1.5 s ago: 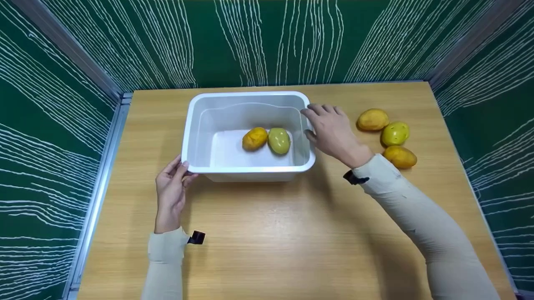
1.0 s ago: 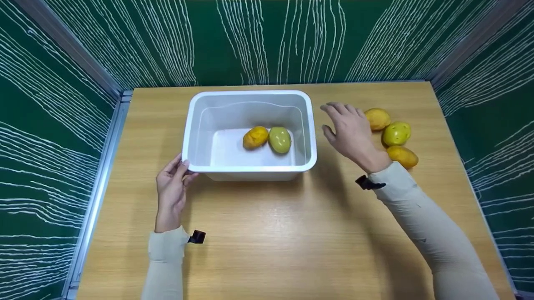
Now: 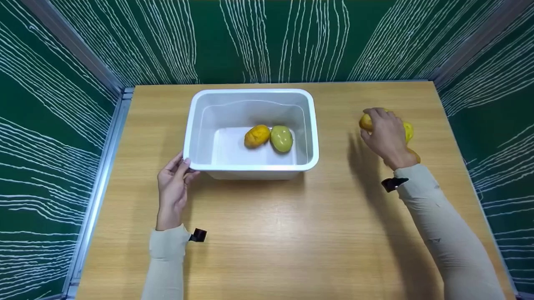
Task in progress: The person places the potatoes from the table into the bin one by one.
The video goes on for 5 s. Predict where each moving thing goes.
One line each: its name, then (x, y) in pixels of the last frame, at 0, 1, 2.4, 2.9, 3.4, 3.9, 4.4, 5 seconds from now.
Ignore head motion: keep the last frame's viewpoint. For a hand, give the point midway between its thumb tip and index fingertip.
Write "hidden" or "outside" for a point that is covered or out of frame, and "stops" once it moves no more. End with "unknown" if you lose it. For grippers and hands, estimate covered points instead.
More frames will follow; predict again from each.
yellow potato: (372, 120) (375, 119) (375, 118) (373, 120) (371, 121) (369, 122) (367, 115) (360, 106)
right hand: (374, 120) (390, 120) (391, 118) (388, 120) (386, 121) (384, 121) (382, 115) (374, 106)

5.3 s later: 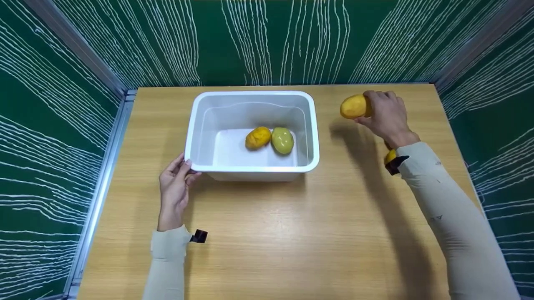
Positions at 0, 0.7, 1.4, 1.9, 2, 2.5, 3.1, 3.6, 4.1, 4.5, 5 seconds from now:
yellow potato: (356, 106) (347, 98) (337, 94) (328, 94) (326, 94) (313, 96) (299, 103) (292, 113) (284, 123) (281, 127) (278, 132)
right hand: (371, 107) (361, 97) (351, 93) (341, 93) (339, 93) (327, 96) (313, 103) (305, 113) (297, 122) (296, 126) (294, 131)

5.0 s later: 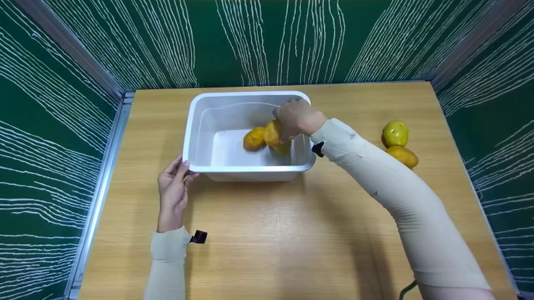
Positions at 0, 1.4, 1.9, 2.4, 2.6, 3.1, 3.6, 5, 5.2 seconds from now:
yellow potato: (275, 133) (274, 144) (278, 155) (281, 159) stops
right hand: (291, 130) (283, 140) (293, 150) (295, 153) (292, 150) (294, 136) (301, 124) (344, 127) (351, 132)

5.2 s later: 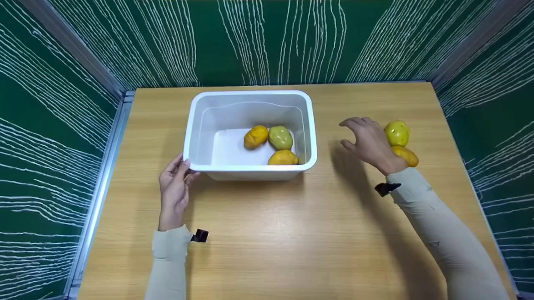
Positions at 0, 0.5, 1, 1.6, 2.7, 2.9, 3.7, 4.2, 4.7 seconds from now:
orange-yellow potato: (404, 157) (404, 157) (401, 156) (399, 156) (397, 156) (398, 156) (397, 151) (390, 141) (379, 132)
right hand: (351, 132) (368, 137) (386, 145) (401, 155) (411, 155) (410, 155) (408, 151) (403, 142) (391, 132)

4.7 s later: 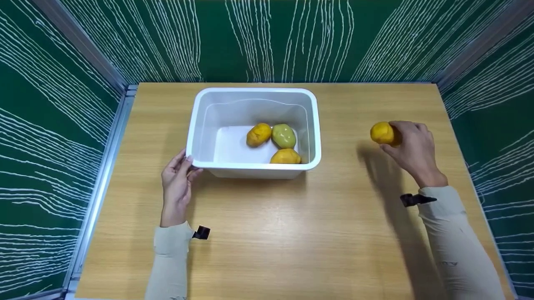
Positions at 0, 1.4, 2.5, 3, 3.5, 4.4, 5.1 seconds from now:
orange-yellow potato: (385, 133) (357, 116) (334, 107) (320, 105) (303, 106) (281, 114) (267, 120)
right hand: (396, 134) (368, 117) (344, 108) (330, 106) (313, 107) (291, 114) (278, 119)

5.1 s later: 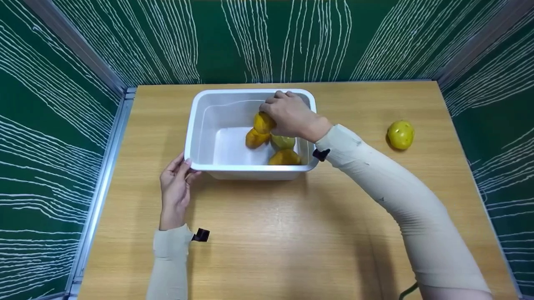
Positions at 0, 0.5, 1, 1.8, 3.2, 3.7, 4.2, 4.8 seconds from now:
orange-yellow potato: (265, 122) (260, 129) (256, 137) (260, 150) stops
right hand: (276, 120) (271, 129) (268, 135) (275, 150) (273, 141) (297, 126) (340, 108) (379, 113)

